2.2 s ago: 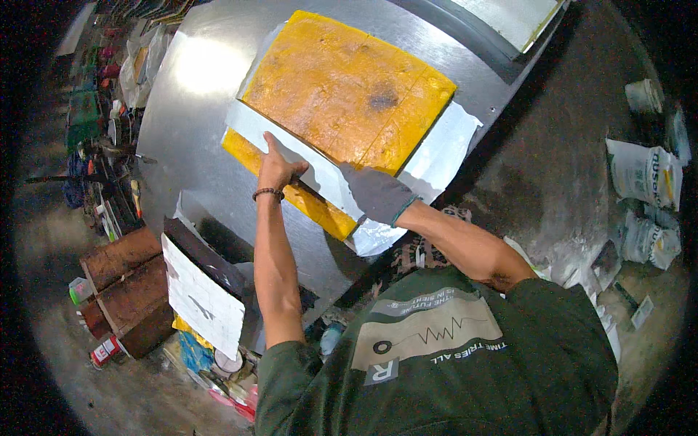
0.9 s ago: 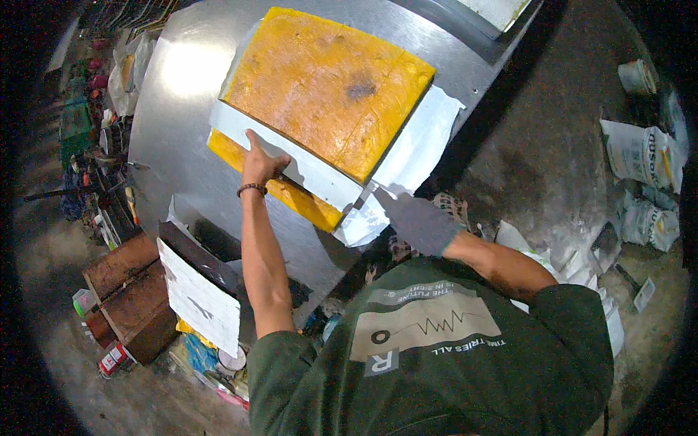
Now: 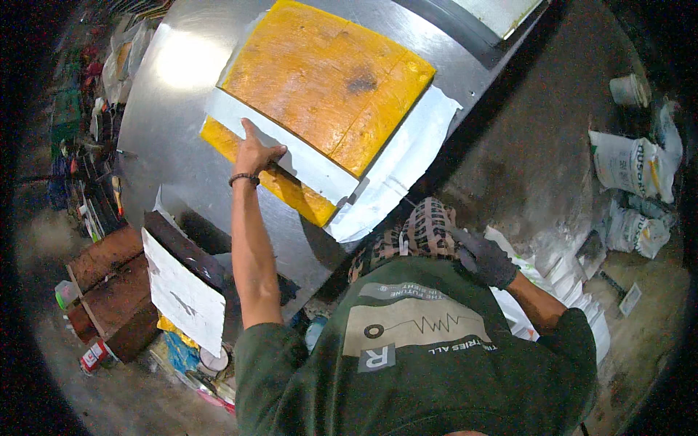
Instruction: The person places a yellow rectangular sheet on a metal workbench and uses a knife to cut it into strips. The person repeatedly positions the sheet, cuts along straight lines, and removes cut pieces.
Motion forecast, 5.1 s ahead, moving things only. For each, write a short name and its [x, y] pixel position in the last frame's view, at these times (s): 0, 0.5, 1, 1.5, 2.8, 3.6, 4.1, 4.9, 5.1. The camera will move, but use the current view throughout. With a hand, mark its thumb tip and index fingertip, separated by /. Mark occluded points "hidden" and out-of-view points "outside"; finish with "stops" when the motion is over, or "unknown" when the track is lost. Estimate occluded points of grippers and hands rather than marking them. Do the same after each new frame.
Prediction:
white flat straightedge: [281, 145] [283, 145] [300, 107] [298, 108] [302, 104] [298, 116] [299, 114] [298, 121] [299, 123]
long knife with black handle: [428, 216] [343, 137] [376, 92] [373, 94] [372, 95] [243, 69] [263, 77] [264, 79] [279, 88]
left hand: [285, 149]/[239, 120] [291, 123]/[242, 120] [315, 92]/[263, 91] [314, 92]/[264, 92] [321, 106]/[271, 86] [313, 126]/[265, 99] [303, 125]/[265, 98] [287, 128]/[263, 99] [286, 129]/[262, 100]
right hand: [455, 246]/[449, 220] [356, 188]/[366, 176] [382, 156]/[391, 150] [382, 154]/[390, 147] [386, 146]/[395, 145] [265, 90]/[261, 69] [277, 95]/[277, 80] [291, 99]/[288, 85] [298, 103]/[295, 90]

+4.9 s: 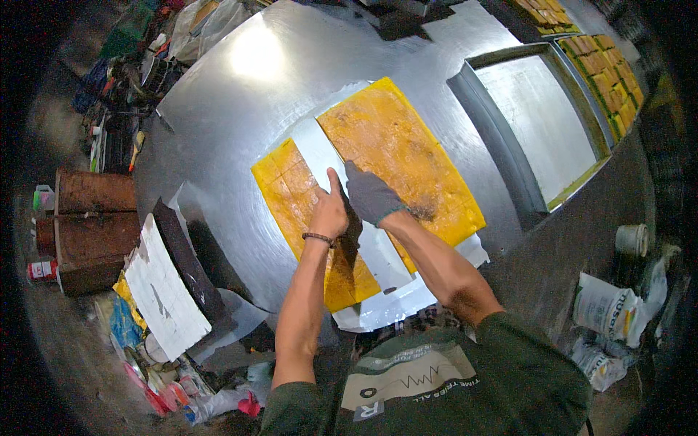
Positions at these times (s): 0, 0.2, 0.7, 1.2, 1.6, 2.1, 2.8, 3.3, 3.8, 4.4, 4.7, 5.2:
white flat straightedge: [348, 206] [347, 206] [344, 207] [342, 205] [339, 206] [338, 205] [338, 205] [340, 206] [341, 206] [344, 202] [350, 207] [384, 183]
long knife with black handle: [339, 154] [349, 171] [351, 175] [369, 206] [384, 231] [385, 230] [402, 255] [416, 287] [406, 270] [439, 270] [411, 229] [458, 207]
left hand: [335, 206]/[326, 167] [333, 205]/[324, 167] [345, 214]/[323, 163] [347, 220]/[318, 166] [344, 217]/[316, 164] [343, 216]/[314, 166] [340, 214]/[313, 163] [343, 212]/[315, 163] [340, 213]/[314, 163] [360, 194]/[313, 160] [364, 191]/[316, 162] [402, 174]/[354, 147]
right hand: [356, 190]/[357, 171] [360, 197]/[362, 180] [368, 212]/[369, 199] [380, 237]/[381, 218] [393, 258]/[393, 236] [401, 273]/[402, 246] [417, 299]/[417, 269] [423, 314]/[422, 285] [420, 305]/[422, 280] [443, 321]/[449, 307] [402, 280]/[409, 271] [436, 257]/[443, 254]

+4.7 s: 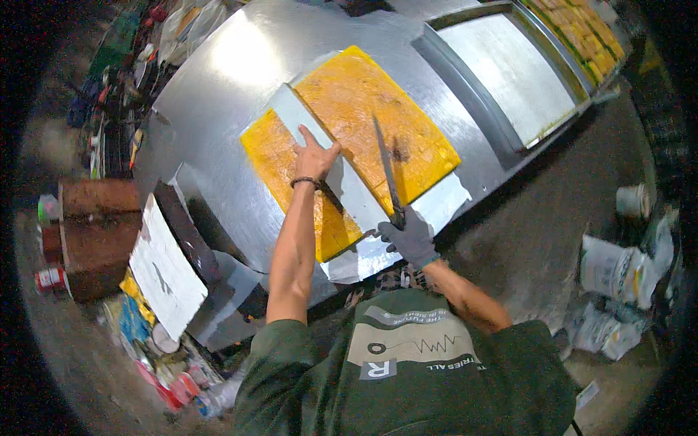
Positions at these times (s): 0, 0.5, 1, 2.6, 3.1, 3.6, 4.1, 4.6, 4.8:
white flat straightedge: [329, 160] [359, 135] [358, 137] [361, 140] [354, 142] [352, 142] [349, 145] [348, 148] [346, 150]
long knife with black handle: [388, 174] [431, 150] [426, 150] [400, 121] [327, 85] [334, 93] [332, 92] [349, 112] [346, 105]
left hand: [342, 147]/[297, 127] [375, 126]/[329, 108] [373, 127]/[328, 110] [368, 147]/[333, 115] [353, 146]/[326, 115] [343, 146]/[326, 115] [340, 148]/[325, 115] [336, 147]/[323, 116] [340, 152]/[321, 116]
right hand: [384, 225]/[392, 217] [417, 201]/[424, 198] [415, 201]/[421, 200] [415, 169]/[419, 157] [342, 110]/[343, 93] [345, 112]/[346, 100] [349, 118]/[349, 107] [360, 131]/[359, 123] [363, 133]/[362, 122]

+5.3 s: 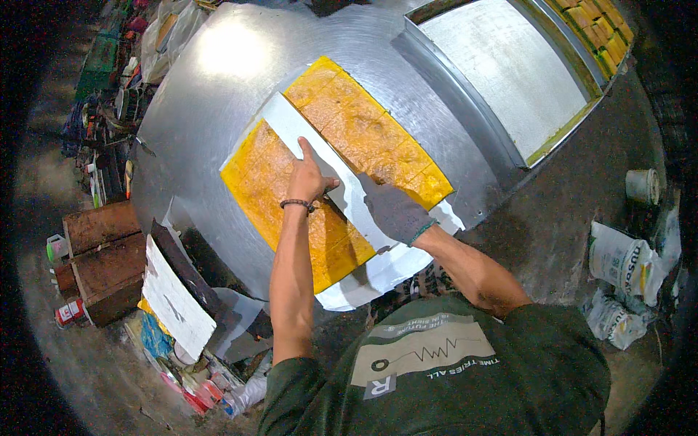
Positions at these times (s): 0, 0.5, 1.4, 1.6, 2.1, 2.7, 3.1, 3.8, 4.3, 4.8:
white flat straightedge: [328, 173] [327, 173] [331, 172] [327, 172] [326, 172] [325, 173] [328, 170] [333, 171] [361, 139] [358, 142]
long knife with black handle: [349, 166] [351, 170] [391, 220] [386, 212] [409, 240] [406, 239] [466, 270] [401, 181] [447, 152] [440, 155]
left hand: [336, 185]/[296, 140] [333, 183]/[294, 140] [327, 179]/[288, 134] [325, 179]/[288, 135] [326, 178]/[288, 135] [324, 175]/[288, 142] [324, 178]/[287, 137] [349, 154]/[295, 135] [378, 127]/[323, 113] [377, 130]/[323, 115]
right hand: [362, 189]/[362, 176] [377, 210]/[371, 184] [407, 247]/[402, 221] [412, 254]/[406, 228] [419, 264]/[415, 237] [426, 275]/[422, 251] [471, 299]/[472, 279] [393, 238]/[404, 230] [427, 215]/[430, 207] [423, 213]/[433, 213]

